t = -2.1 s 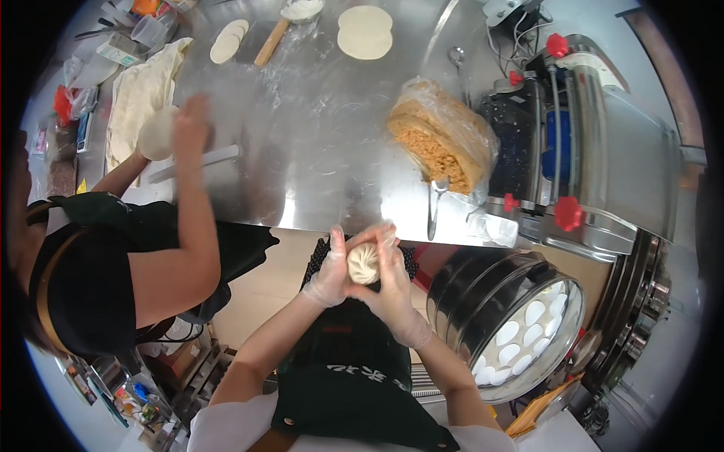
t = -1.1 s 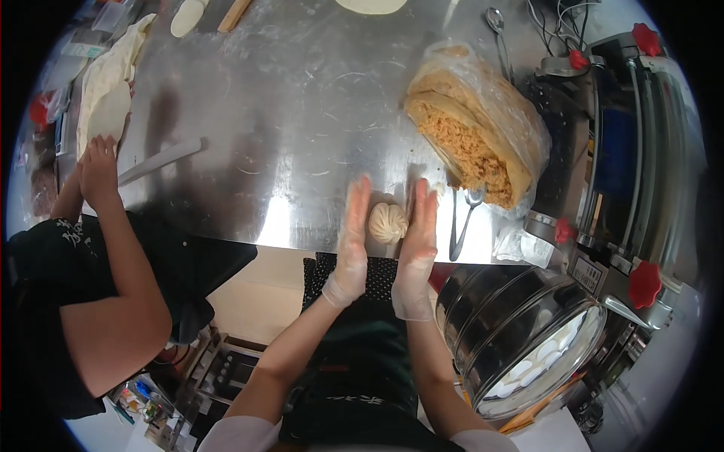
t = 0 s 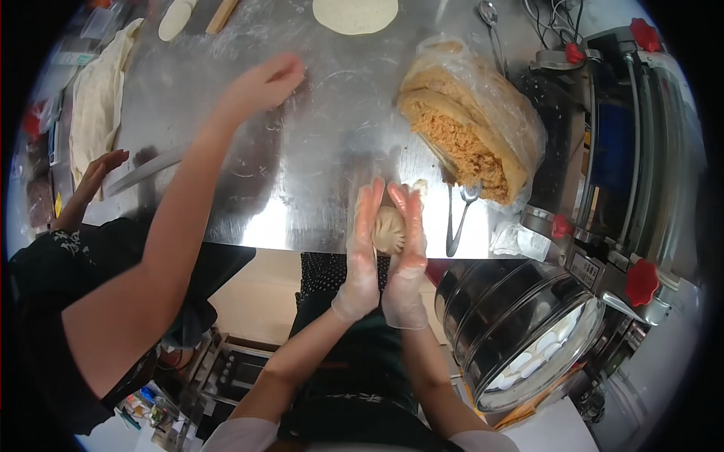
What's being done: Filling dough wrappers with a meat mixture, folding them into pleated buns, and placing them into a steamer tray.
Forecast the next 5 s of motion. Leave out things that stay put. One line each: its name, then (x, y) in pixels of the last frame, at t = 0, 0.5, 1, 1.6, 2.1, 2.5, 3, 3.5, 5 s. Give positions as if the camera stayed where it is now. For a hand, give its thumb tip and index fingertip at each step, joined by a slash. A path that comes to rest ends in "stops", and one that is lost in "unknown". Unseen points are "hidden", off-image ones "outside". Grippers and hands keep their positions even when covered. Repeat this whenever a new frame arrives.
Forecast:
pleated bun: (387, 229) (386, 222) (388, 218) (393, 220) (399, 219) (398, 223) (400, 221) (403, 215) (538, 335)
left hand: (357, 253)/(365, 183) (352, 240)/(362, 182) (354, 237)/(363, 183) unknown
right hand: (426, 261)/(416, 184) (436, 243)/(415, 184) (451, 245)/(414, 183) (439, 249)/(429, 189) (451, 235)/(439, 183) (439, 244)/(424, 187) (427, 234)/(434, 195) (394, 225)/(415, 199) (531, 321)/(556, 317)

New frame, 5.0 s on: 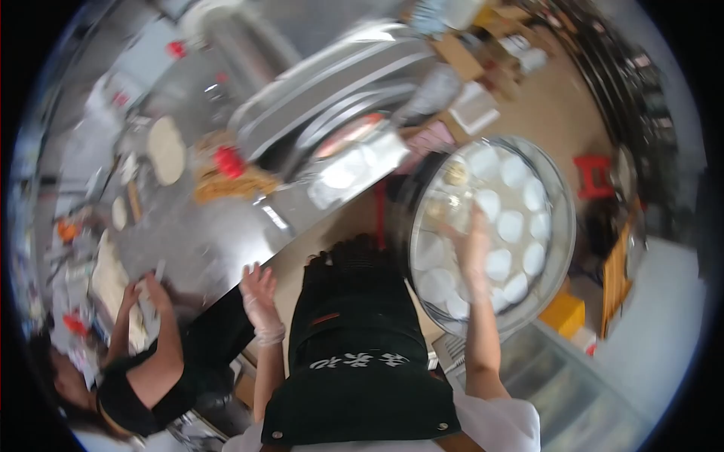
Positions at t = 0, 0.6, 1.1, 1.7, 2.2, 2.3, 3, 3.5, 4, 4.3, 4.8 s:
left hand: (243, 281)/(249, 265) (229, 281)/(234, 271) (211, 257)/(215, 249) (214, 266)/(220, 259) (215, 270)/(219, 262) (215, 270)/(219, 263) (219, 242)/(226, 233) (260, 231)/(269, 222) (278, 230)/(286, 221) stops
right hand: (450, 226)/(475, 202) (312, 246)/(310, 232) (276, 205)/(274, 199) (266, 186)/(254, 174) (264, 183)/(249, 168) (265, 183)/(250, 167) (276, 207)/(278, 201) (386, 241)/(395, 226) (449, 229)/(459, 220) (442, 229)/(447, 221) (446, 229)/(456, 218)

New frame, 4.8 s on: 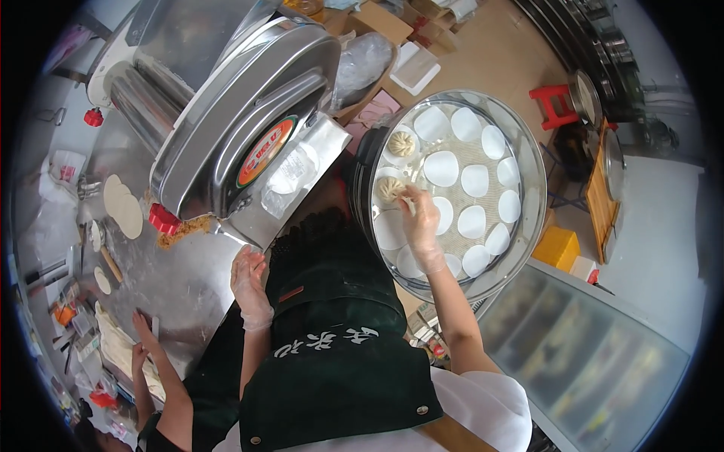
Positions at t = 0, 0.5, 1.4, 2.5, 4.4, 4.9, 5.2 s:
round dough wrapper: (114, 188) (114, 188) (114, 188) (127, 187) (197, 265) (197, 274) (204, 292)
left hand: (243, 259)/(248, 247) (243, 269)/(249, 257) (159, 301)/(162, 290) (121, 187)/(120, 185) (195, 279)/(195, 280) (207, 296)/(212, 290) (198, 303)/(192, 283)
right hand: (403, 201)/(409, 188) (355, 229)/(349, 203) (146, 234)/(135, 207) (126, 198)/(122, 179) (206, 259)/(199, 242) (207, 288)/(193, 287) (220, 309)/(210, 308)

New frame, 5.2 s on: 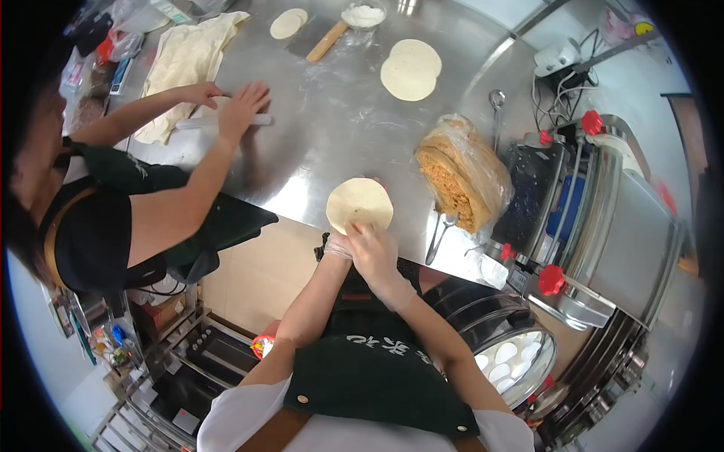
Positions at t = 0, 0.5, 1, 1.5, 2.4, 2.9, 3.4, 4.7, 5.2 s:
round dough wrapper: (360, 206) (362, 208) (387, 222) (402, 228) (404, 225) (395, 220) (392, 218) (425, 211) (428, 210)
metal filling spoon: (440, 236) (441, 233) (468, 238) (469, 235) (472, 230) (432, 243) (443, 232) (447, 222) (444, 219)
scoop of meat filling: hidden hidden hidden hidden hidden (435, 229) (446, 220) (436, 202) (433, 200)
left hand: (334, 193)/(358, 181) (341, 181)/(371, 173) (380, 196)/(405, 200) (395, 202)/(420, 211) (399, 199)/(419, 206) (386, 195)/(409, 202) (384, 193)/(406, 198) (433, 182)/(450, 181) (437, 176)/(455, 183)
right hand: (356, 238)/(354, 226) (433, 248)/(444, 241) (453, 267)/(469, 246) (459, 252)/(466, 231) (465, 253)/(473, 230) (428, 261)/(428, 250) (436, 247)/(436, 237) (440, 244)/(446, 230) (441, 244)/(447, 223)

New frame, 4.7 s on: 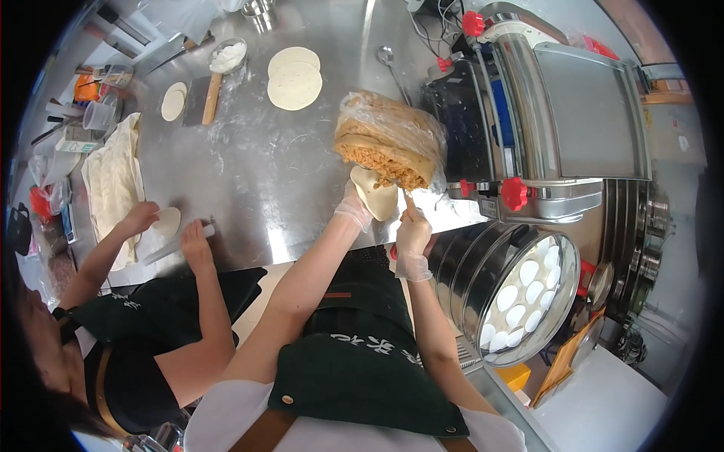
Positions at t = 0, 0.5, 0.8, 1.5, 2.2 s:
metal filling spoon: (404, 192) (398, 191) (390, 195) (396, 197) (386, 216)
scoop of meat filling: (386, 180) (380, 180) (370, 184) (372, 192) (370, 200)
left hand: (372, 163)/(387, 154) (373, 156)/(392, 154) (364, 165)/(383, 167) (361, 176)/(378, 174) (357, 176)/(377, 178)
right hand: (409, 214)/(408, 198) (410, 214)/(404, 193) (403, 233)/(399, 210) (403, 230)/(399, 208) (399, 249)/(397, 228)

